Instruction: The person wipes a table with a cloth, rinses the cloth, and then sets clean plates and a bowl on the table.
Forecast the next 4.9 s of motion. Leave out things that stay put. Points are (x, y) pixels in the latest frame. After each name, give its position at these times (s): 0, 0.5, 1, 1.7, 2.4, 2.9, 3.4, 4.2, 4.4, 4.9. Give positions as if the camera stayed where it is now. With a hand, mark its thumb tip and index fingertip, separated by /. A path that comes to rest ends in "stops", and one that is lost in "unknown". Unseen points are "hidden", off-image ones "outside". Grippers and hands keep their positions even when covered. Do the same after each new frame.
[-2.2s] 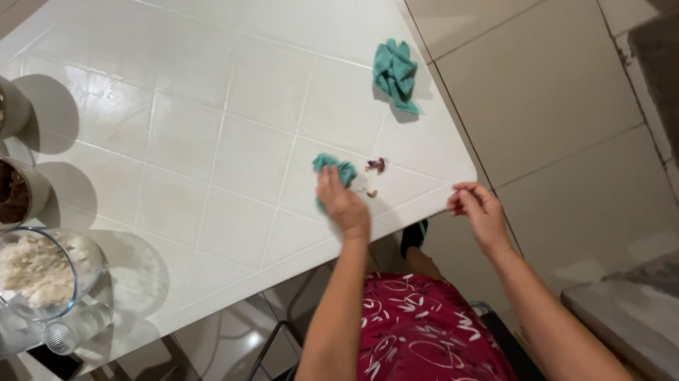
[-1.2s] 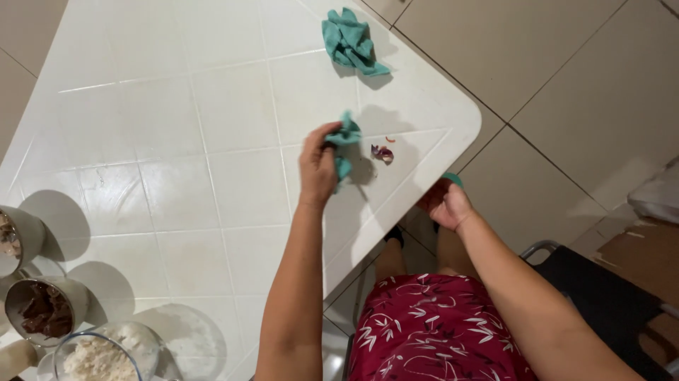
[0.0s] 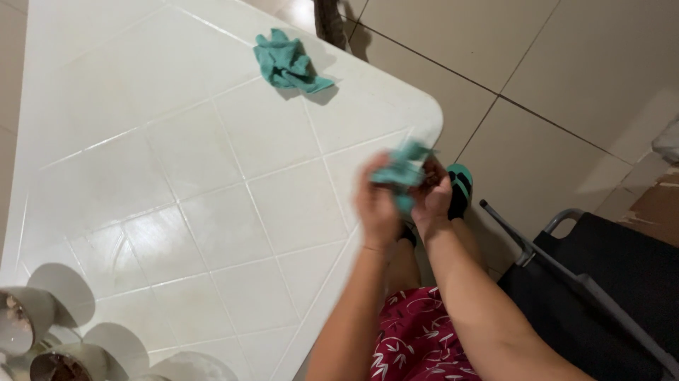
teal wiping cloth: (403, 173) (456, 178) (379, 204) (308, 127) (142, 57) outside outside outside outside outside
crumpled teal cloth: (287, 62) (287, 62) (287, 62) (287, 62) (132, 49) outside outside outside outside outside
onion and garlic scraps: hidden hidden hidden (376, 129) outside outside outside outside outside outside
left hand: (381, 182)/(384, 158) (441, 183)/(454, 164) (419, 213)/(418, 200) (285, 111)/(292, 84) (136, 47)/(120, 58) outside outside outside outside outside
right hand: (434, 163)/(432, 151) (440, 165)/(426, 160) (429, 193)/(416, 193) (365, 115)/(356, 127) outside outside outside outside outside outside

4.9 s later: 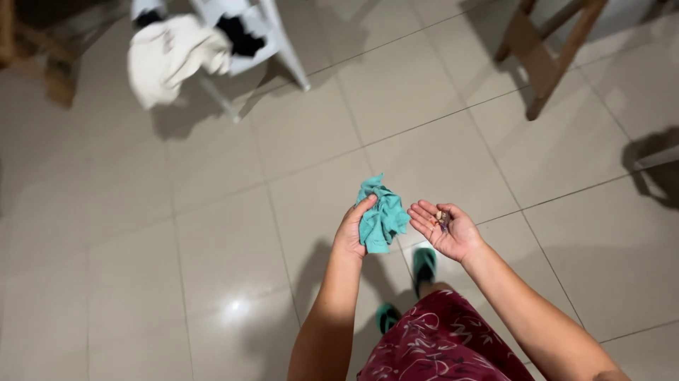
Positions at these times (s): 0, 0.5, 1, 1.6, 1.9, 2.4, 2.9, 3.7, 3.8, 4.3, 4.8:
teal wiping cloth: (380, 216) (366, 37) outside outside outside outside outside outside outside outside outside
crumpled teal cloth: (383, 212) (369, 37) outside outside outside outside outside outside outside outside outside
onion and garlic scraps: (442, 219) (428, 64) outside outside outside outside outside outside outside outside outside
left hand: (372, 197)/(381, 193) (358, 20)/(371, 27) outside outside outside outside outside outside outside outside outside
right hand: (439, 206)/(420, 203) (427, 54)/(411, 54) outside outside outside outside outside outside outside outside outside

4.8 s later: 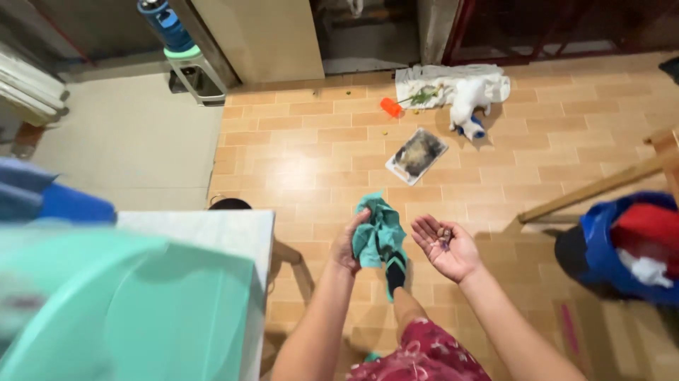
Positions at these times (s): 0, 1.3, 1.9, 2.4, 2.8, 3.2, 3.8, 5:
teal wiping cloth: (378, 232) outside outside outside outside outside outside outside
crumpled teal cloth: (381, 228) outside outside outside outside outside outside outside
onion and garlic scraps: (445, 237) outside outside hidden hidden hidden hidden hidden
left hand: (365, 211)/(376, 208) outside outside outside outside outside outside outside
right hand: (442, 223)/(427, 217) outside outside outside outside outside outside outside

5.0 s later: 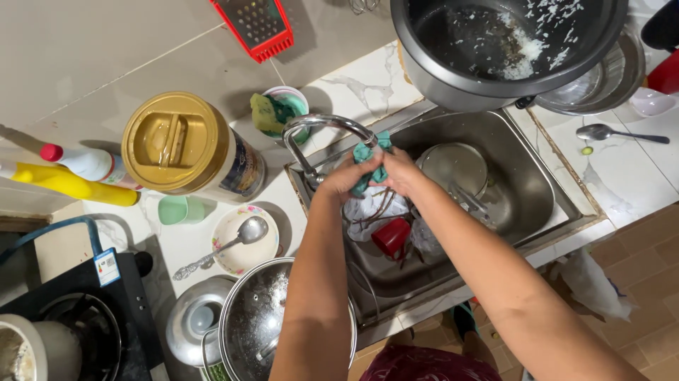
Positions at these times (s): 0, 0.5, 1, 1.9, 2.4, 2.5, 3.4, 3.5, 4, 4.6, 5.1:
teal wiping cloth: (370, 161) (397, 173) (385, 177) (376, 182) (372, 167) (370, 168) (450, 152) (473, 151) (525, 155) (557, 152) (653, 128)
crumpled teal cloth: (370, 161) (397, 173) (385, 177) (376, 182) (372, 167) (370, 168) (450, 152) (473, 151) (525, 155) (557, 152) (653, 128)
left hand: (377, 161)/(367, 152) (397, 148)/(387, 155) (382, 146)/(367, 158) (349, 158)/(351, 159) (319, 173)/(324, 191) (318, 175)/(317, 193) (469, 205)/(456, 138) (466, 175)/(457, 127) (517, 183)/(502, 158) (570, 184)/(553, 172) (675, 149)/(614, 105)
right hand: (374, 151)/(373, 150) (426, 157)/(402, 166) (391, 156)/(377, 165) (386, 158)/(371, 164) (370, 151)/(369, 153) (368, 153)/(369, 156) (450, 142)/(446, 142) (459, 137)/(456, 136) (555, 118)/(530, 143) (589, 139)/(568, 138) (657, 139)/(640, 125)

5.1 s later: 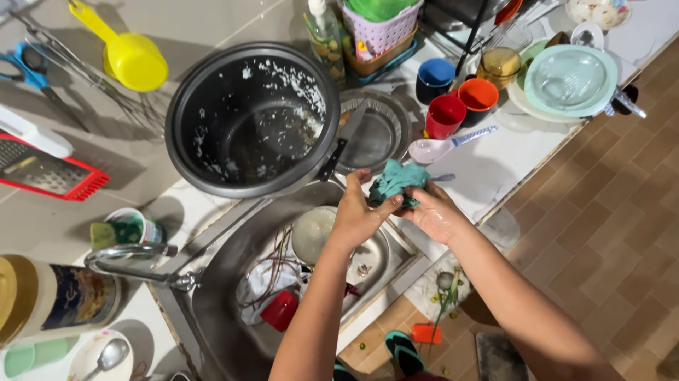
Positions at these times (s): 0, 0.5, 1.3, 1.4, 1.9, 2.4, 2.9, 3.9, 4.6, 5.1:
teal wiping cloth: (399, 182) (413, 178) (493, 187) (493, 182) (431, 51) outside hidden hidden hidden hidden
crumpled teal cloth: (399, 182) (413, 178) (493, 187) (493, 182) (431, 51) outside hidden hidden hidden hidden
chrome faucet handle: (188, 283) (188, 283) (188, 283) (188, 283) (188, 283) (188, 283) (188, 283) (186, 279) (172, 286) (179, 284)
left hand: (401, 201)/(363, 171) (406, 197)/(389, 171) (484, 224)/(476, 163) (484, 219)/(480, 160) (421, 82)/(410, 50) outside (358, 188)/(353, 181) (194, 265)/(205, 270) (221, 236)/(232, 235) (193, 290)/(215, 280)
right hand: (411, 187)/(403, 177) (418, 186)/(411, 175) (478, 192)/(468, 178) (476, 187)/(470, 174) (432, 80)/(425, 74) (408, 31)/(409, 18) (381, 173)/(373, 169) (221, 257)/(218, 258) (218, 246)/(228, 258) (234, 251)/(251, 263)

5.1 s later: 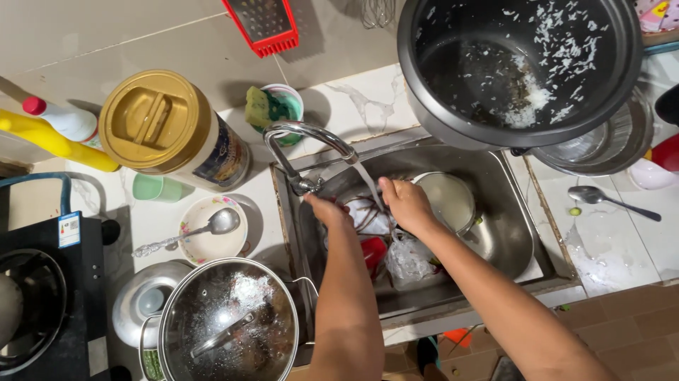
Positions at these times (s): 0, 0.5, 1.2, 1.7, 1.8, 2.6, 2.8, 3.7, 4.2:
chrome faucet handle: (310, 188) (303, 183) (328, 207) hidden hidden hidden hidden hidden hidden
left hand: (303, 198)/(325, 198) (308, 174)/(320, 191) (503, 246)/(524, 233) (652, 376)/(664, 344) outside outside outside unknown
right hand: (381, 183)/(389, 202) (416, 212)/(413, 199) (584, 287)/(548, 267) outside outside outside outside outside outside

